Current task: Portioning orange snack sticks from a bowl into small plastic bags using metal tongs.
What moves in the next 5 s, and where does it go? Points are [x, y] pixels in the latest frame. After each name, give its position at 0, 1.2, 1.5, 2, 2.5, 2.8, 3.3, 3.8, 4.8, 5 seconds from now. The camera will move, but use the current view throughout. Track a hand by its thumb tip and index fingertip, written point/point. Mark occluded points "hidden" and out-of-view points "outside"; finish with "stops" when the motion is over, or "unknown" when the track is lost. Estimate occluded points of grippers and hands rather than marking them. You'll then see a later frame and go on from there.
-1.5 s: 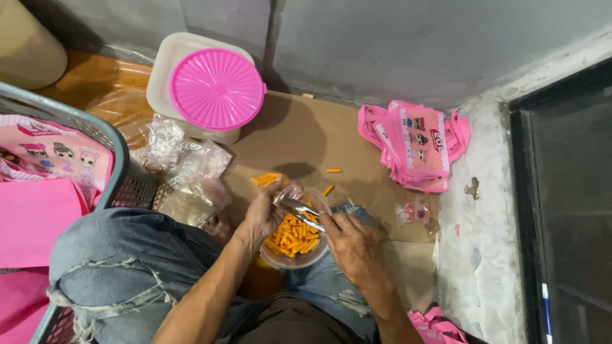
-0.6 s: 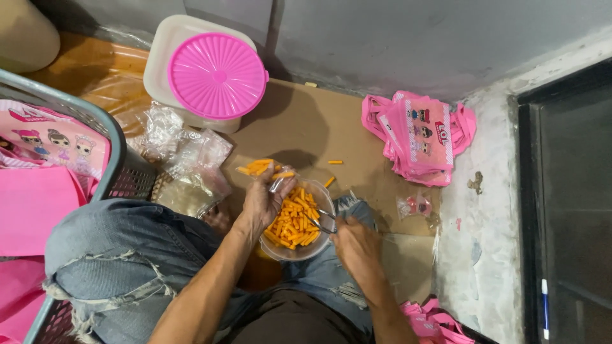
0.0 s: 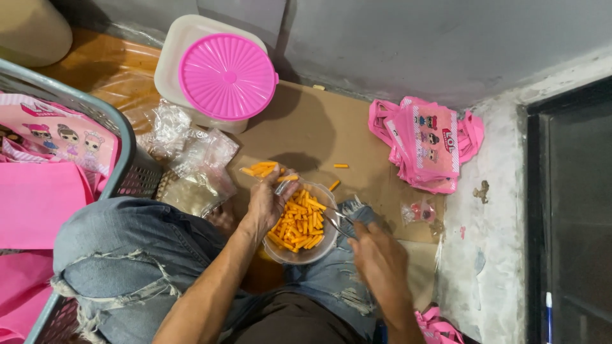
metal tongs: [338, 223] [315, 217] [320, 217] [327, 209] [297, 246] [310, 252] stops
small clear plastic bag: [271, 176] [272, 175] [271, 175] [278, 177] [288, 182] [299, 186] [324, 195] [329, 228] [320, 225] [321, 225]
left hand: [277, 167]/[284, 169] [280, 164]/[285, 169] [278, 165]/[283, 169] [282, 168]/[287, 170] [291, 174]/[300, 174] [302, 179]/[312, 177] [307, 186]/[310, 177] [340, 220]/[346, 202] [325, 208]/[323, 192] [327, 209]/[325, 193]
right hand: [351, 242]/[356, 222] [321, 230]/[328, 225] [330, 230]/[334, 219] [334, 234]/[343, 205] [299, 248]/[319, 229] [320, 212]/[327, 200] [344, 209]/[344, 196] [354, 219]/[348, 215] [341, 222]/[347, 217] [341, 223]/[349, 219]

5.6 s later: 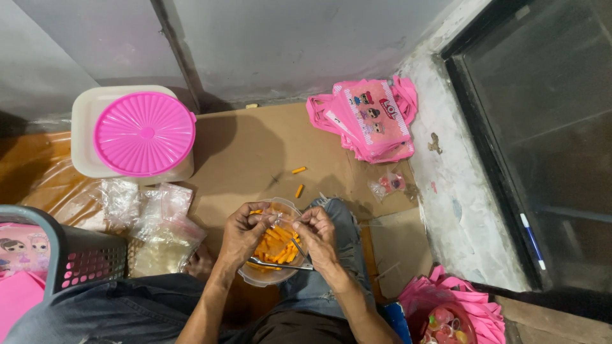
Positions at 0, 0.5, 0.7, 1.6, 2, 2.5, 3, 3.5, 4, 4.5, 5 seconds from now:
small clear plastic bag: [277, 235] [279, 238] [280, 240] [278, 238] [278, 236] [278, 237] [281, 240] [278, 237] [283, 242] [280, 240] [301, 246]
left hand: [275, 220]/[271, 205] [279, 221]/[275, 208] [282, 223]/[278, 209] [275, 223]/[266, 214] [270, 222]/[256, 207] [271, 223]/[262, 215] [281, 227]/[273, 224] [263, 214]/[256, 215] [280, 226]/[273, 217] [269, 226]/[264, 214] [198, 195]/[188, 197]
right hand: [295, 224]/[303, 219] [293, 225]/[300, 219] [289, 225]/[298, 218] [294, 228]/[303, 222] [297, 227]/[306, 222] [292, 234]/[301, 221] [288, 233]/[290, 227] [296, 235]/[299, 232] [297, 233]/[297, 226] [294, 234]/[295, 240] [305, 214]/[304, 220]

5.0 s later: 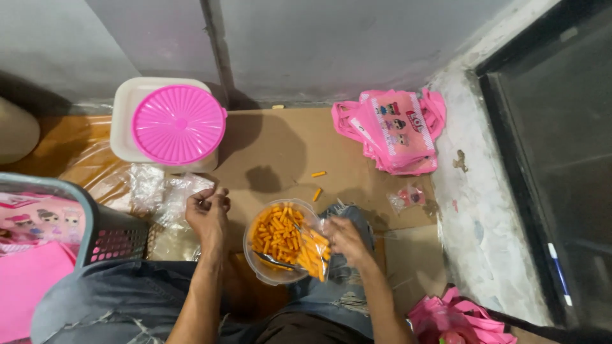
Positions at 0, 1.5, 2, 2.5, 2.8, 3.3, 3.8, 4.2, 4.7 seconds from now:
metal tongs: [289, 260] [275, 230] [279, 240] [284, 263] [284, 263] [288, 256] [295, 260] stops
small clear plastic bag: [313, 250] [247, 128] stops
small clear plastic bag: hidden [195, 217] [195, 219] [256, 215] [273, 227] [226, 208] [169, 154] [153, 138] [125, 142]
left hand: [222, 189]/[212, 190] [200, 229]/[202, 238] [176, 216]/[179, 229] [255, 217]/[245, 215] [277, 231]/[264, 226] [234, 204]/[225, 214] [180, 160]/[169, 164] [162, 145]/[149, 147] [130, 145]/[117, 147]
right hand: [323, 218]/[322, 225] [285, 255]/[288, 240] [281, 265]/[288, 242] [290, 239]/[289, 236] [291, 225]/[292, 235] [294, 271]/[298, 249] [274, 168]/[277, 160] [274, 175]/[277, 172] [220, 192]/[224, 181]

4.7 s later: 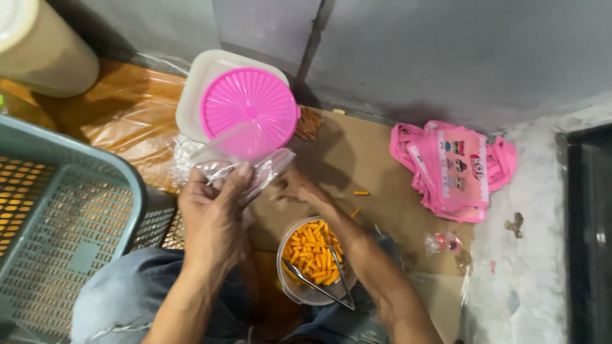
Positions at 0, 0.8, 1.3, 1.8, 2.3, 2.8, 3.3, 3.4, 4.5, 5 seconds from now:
metal tongs: [327, 282] [327, 282] [327, 282] [327, 282] [327, 282] [316, 275] [347, 284] [341, 272] [336, 270] [328, 270]
small clear plastic bag: [244, 164] [217, 156] [188, 158] [262, 186] [313, 226] [294, 221] [306, 227] [302, 227] [307, 231] [302, 233]
left hand: [247, 168]/[230, 163] [219, 150]/[206, 154] [195, 150]/[182, 152] [266, 191]/[250, 193] [322, 227]/[306, 214] [304, 221]/[284, 215] [320, 234]/[299, 222] [318, 232]/[301, 221] [320, 231]/[311, 235] [320, 231]/[318, 235]
right hand: [274, 197]/[278, 184] [244, 173]/[252, 187] [252, 190]/[256, 194] [402, 286]/[404, 290] [371, 296]/[382, 280] [334, 306]/[342, 289] [364, 310]/[356, 292] [362, 315]/[354, 292] [358, 312]/[353, 288] [353, 313]/[348, 288]

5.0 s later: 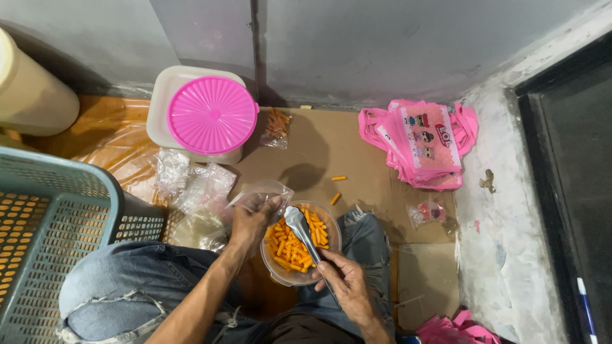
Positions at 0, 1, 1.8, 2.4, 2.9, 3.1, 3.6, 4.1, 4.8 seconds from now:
metal tongs: [309, 246] [307, 230] [322, 238] [320, 257] [310, 233] [305, 224] [332, 259] [320, 267] [330, 239]
small clear plastic bag: [262, 201] [281, 203] [243, 191] [250, 195] [260, 200] [268, 210] [269, 203] stops
left hand: [280, 198]/[279, 202] [308, 233]/[301, 222] [244, 176]/[256, 181] [250, 172]/[253, 190] [243, 174]/[263, 190] [274, 185]/[285, 202] [269, 183]/[269, 194] stops
right hand: [319, 265]/[315, 247] [313, 254]/[314, 231] [326, 262]/[337, 235] [327, 262]/[329, 259] [322, 252]/[322, 232] [310, 245]/[311, 221] [329, 277]/[330, 246] [321, 275]/[326, 267] [329, 261]/[333, 235]

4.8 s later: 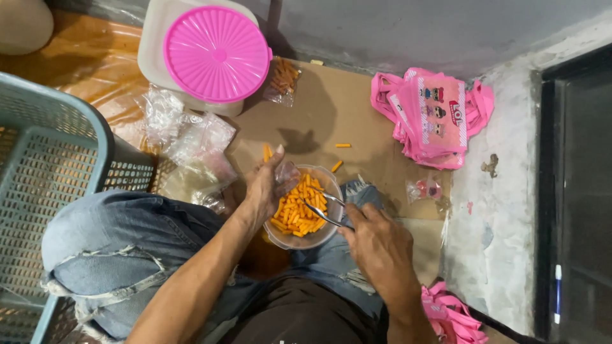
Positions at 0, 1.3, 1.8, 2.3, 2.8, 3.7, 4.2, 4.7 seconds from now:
metal tongs: [331, 209] [332, 206] [325, 209] [326, 221] [318, 199] [320, 217] [316, 194] [305, 194]
right hand: [340, 235]/[346, 209] [339, 231]/[350, 201] [331, 218]/[330, 227] [339, 218]/[342, 228] [336, 214]/[337, 203] [328, 209]/[332, 222] [335, 215]/[333, 200] [314, 215]/[321, 193]

